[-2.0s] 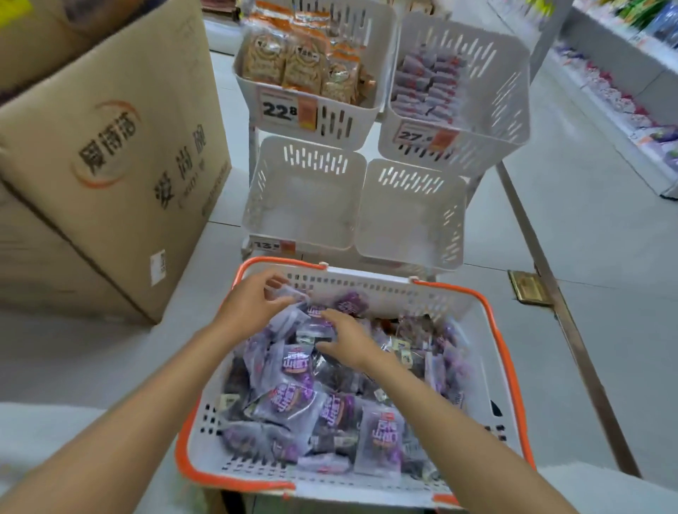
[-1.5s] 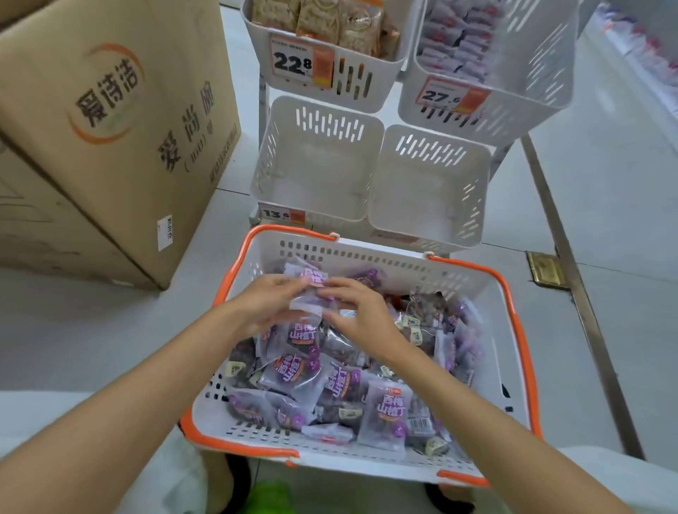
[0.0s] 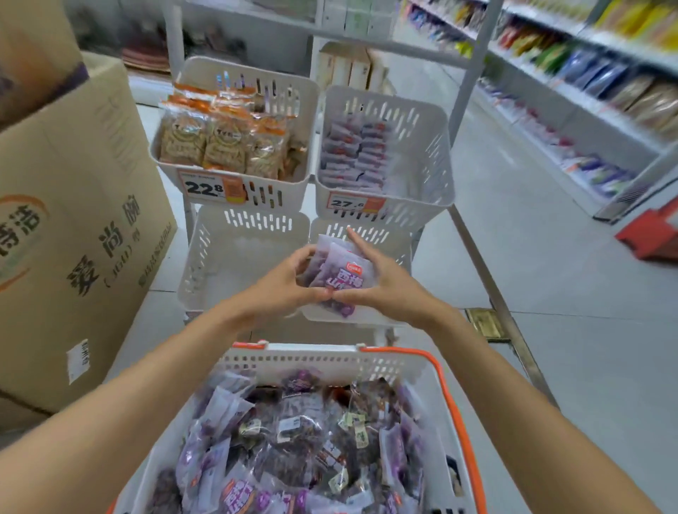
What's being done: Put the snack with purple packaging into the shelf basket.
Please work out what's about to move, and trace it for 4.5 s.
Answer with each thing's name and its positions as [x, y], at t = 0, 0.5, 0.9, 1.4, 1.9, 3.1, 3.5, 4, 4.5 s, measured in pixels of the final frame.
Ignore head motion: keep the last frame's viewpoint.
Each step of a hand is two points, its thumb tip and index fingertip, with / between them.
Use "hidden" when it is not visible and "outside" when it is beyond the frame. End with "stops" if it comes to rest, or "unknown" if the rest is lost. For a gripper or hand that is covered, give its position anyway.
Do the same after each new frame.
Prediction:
purple snack packet: [326, 267] [410, 164] [402, 200] [394, 203] hidden hidden hidden hidden hidden
purple snack packet: [346, 280] [420, 172] [405, 206] [395, 209] hidden hidden hidden hidden hidden
purple snack packet: hidden hidden hidden hidden hidden [314, 364] [389, 184] [363, 181] [353, 164]
purple snack packet: hidden hidden hidden hidden hidden [325, 366] [409, 186] [404, 194] [399, 182]
left hand: [329, 298]/[334, 261] [405, 202]/[410, 148] [385, 204]/[382, 176] [387, 221]/[379, 204] [302, 407]/[303, 388] [330, 386]/[320, 349] [397, 212]/[391, 184] [356, 194]/[361, 182] [350, 159]/[357, 151]
right hand: [331, 298]/[344, 234] [422, 173]/[423, 155] [404, 200]/[400, 197] [399, 211]/[398, 194] [397, 466]/[387, 440] [329, 364]/[335, 323] [412, 187]/[400, 183] [415, 192]/[411, 186] [403, 182]/[403, 171]

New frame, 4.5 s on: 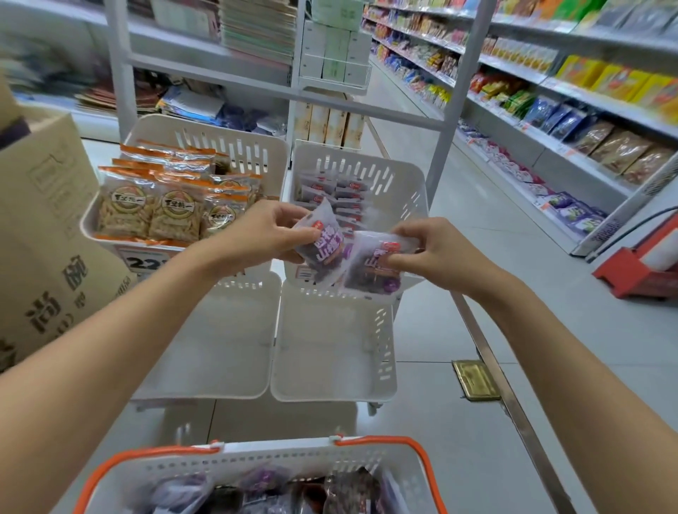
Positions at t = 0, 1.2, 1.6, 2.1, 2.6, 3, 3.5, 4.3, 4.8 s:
purple snack packet: [323, 242] [379, 256] [389, 255] stops
purple snack packet: hidden hidden hidden hidden outside outside [296, 410] [387, 222] [382, 233]
purple snack packet: outside outside outside outside outside outside [307, 417] [387, 232] [384, 244]
left hand: [320, 236]/[328, 226] [358, 265]/[348, 227] [359, 283]/[351, 260] outside/[293, 485] outside outside [316, 438]/[331, 395] [355, 285]/[347, 219] [357, 282]/[347, 220]
right hand: [382, 261]/[381, 252] [371, 251]/[373, 240] [387, 278]/[386, 252] outside outside outside [293, 418]/[298, 372] [379, 228]/[384, 219] [376, 239]/[377, 226]

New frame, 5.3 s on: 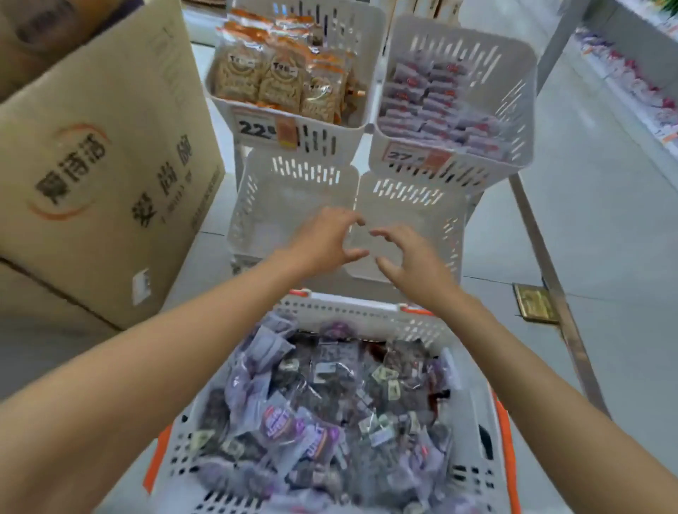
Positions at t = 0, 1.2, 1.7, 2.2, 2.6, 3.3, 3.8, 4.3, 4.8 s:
purple snack packet: [281, 426] [265, 340] [361, 249] [523, 57] [477, 105] [488, 105] hidden hidden hidden
purple snack packet: [320, 441] [309, 427] [373, 262] [531, 65] [480, 117] [486, 119] hidden hidden hidden
purple snack packet: hidden hidden hidden hidden hidden [266, 341] [254, 331] [211, 325] [299, 266]
purple snack packet: hidden hidden hidden hidden hidden [241, 376] [241, 376] [247, 379] [313, 275]
left hand: [367, 254]/[359, 225] [256, 334]/[267, 329] [374, 289]/[364, 251] [484, 125]/[469, 53] [453, 156]/[448, 86] [305, 275]/[298, 250] [221, 312]/[219, 326] [205, 338]/[208, 308] [317, 297]/[299, 251]
right hand: [378, 262]/[371, 237] [318, 412]/[321, 412] [375, 263]/[383, 205] [524, 82]/[523, 79] [467, 107]/[470, 106] [348, 309]/[346, 282] [267, 339]/[273, 340] [252, 385]/[260, 384] [314, 271]/[327, 251]

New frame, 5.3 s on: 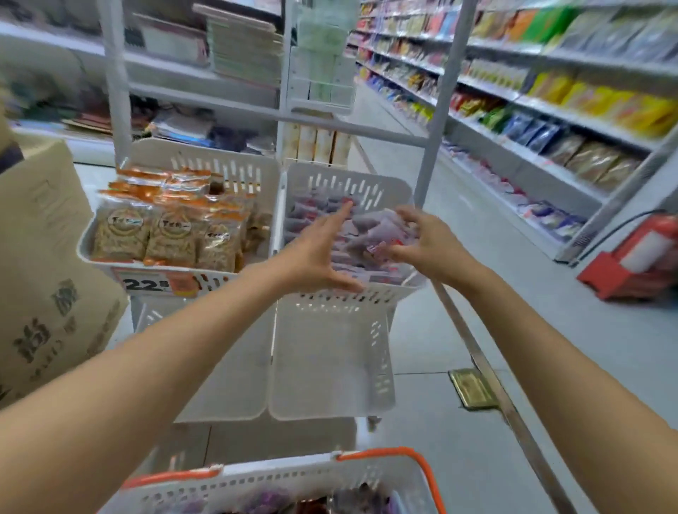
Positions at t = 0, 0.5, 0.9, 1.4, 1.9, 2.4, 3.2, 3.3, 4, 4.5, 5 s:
purple snack packet: [376, 228] [375, 206] [375, 209] [375, 209] hidden hidden hidden hidden hidden hidden hidden
purple snack packet: [381, 240] [375, 215] [375, 220] [375, 220] hidden hidden hidden hidden hidden hidden hidden
purple snack packet: outside outside outside outside outside outside outside outside [207, 480] [262, 349] [316, 227]
purple snack packet: outside outside outside outside outside outside outside outside [248, 491] [290, 358] [321, 234]
left hand: [366, 290]/[352, 204] [350, 269]/[340, 216] [348, 257]/[339, 221] [251, 408]/[240, 393] outside outside outside outside [227, 498]/[216, 460] [270, 322]/[286, 331] [326, 273]/[320, 211]
right hand: [376, 251]/[383, 221] [373, 223]/[374, 201] [368, 218]/[374, 195] [283, 459]/[270, 433] outside outside outside outside [239, 504]/[256, 443] [292, 353]/[290, 316] [308, 248]/[327, 213]

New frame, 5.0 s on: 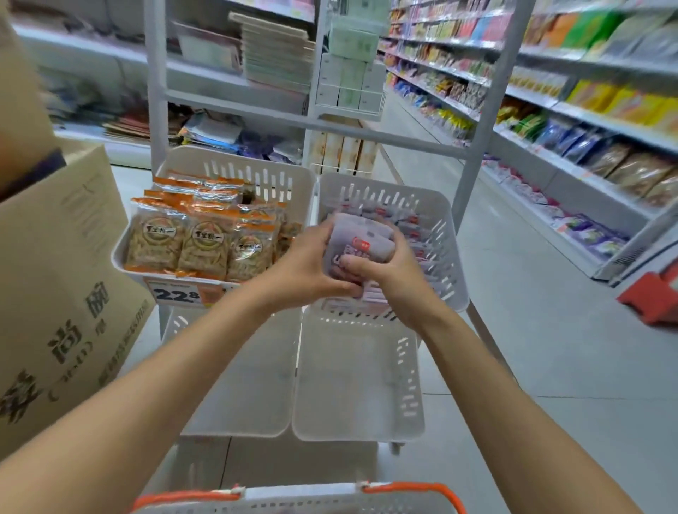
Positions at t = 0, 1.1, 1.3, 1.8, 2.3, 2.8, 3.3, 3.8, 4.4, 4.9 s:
purple snack packet: [355, 242] [341, 216] stops
purple snack packet: [360, 250] [340, 226] stops
purple snack packet: outside outside outside [145, 509] outside outside [182, 491] [276, 434] [342, 238] [344, 243]
purple snack packet: hidden hidden hidden outside outside outside outside outside [343, 246] [349, 249]
left hand: [364, 292]/[360, 225] [233, 467]/[226, 418] outside outside outside outside/[154, 513] outside [311, 468]/[283, 418] [342, 275]/[330, 226] [335, 275]/[319, 218]
right hand: [346, 264]/[366, 227] [274, 498]/[267, 458] outside outside outside outside/[183, 512] outside [259, 513]/[246, 460] [343, 237]/[342, 236] [338, 259]/[365, 219]

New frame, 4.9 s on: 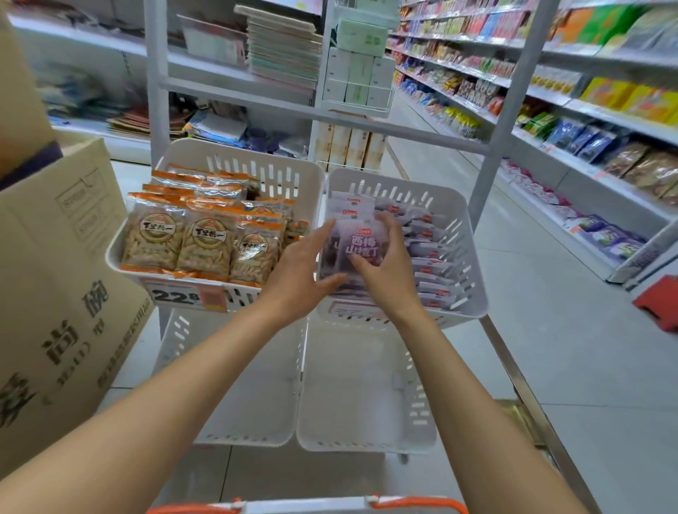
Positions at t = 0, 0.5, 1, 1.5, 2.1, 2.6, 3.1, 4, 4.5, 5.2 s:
purple snack packet: [355, 242] [340, 263] [340, 263] [340, 263] hidden hidden hidden hidden hidden hidden
purple snack packet: [360, 248] [343, 265] stops
purple snack packet: outside outside outside outside outside outside [410, 287] [393, 229] [378, 261] [378, 261]
purple snack packet: outside outside outside outside outside outside [405, 309] [389, 239] [377, 271] [377, 271]
left hand: [346, 275]/[329, 214] [325, 301]/[317, 254] outside outside outside outside [377, 286]/[349, 257] [368, 276]/[348, 209] outside/[202, 472] outside
right hand: [348, 259]/[377, 216] [357, 299]/[386, 254] outside outside outside outside [391, 317]/[407, 287] [395, 249]/[434, 214] outside outside

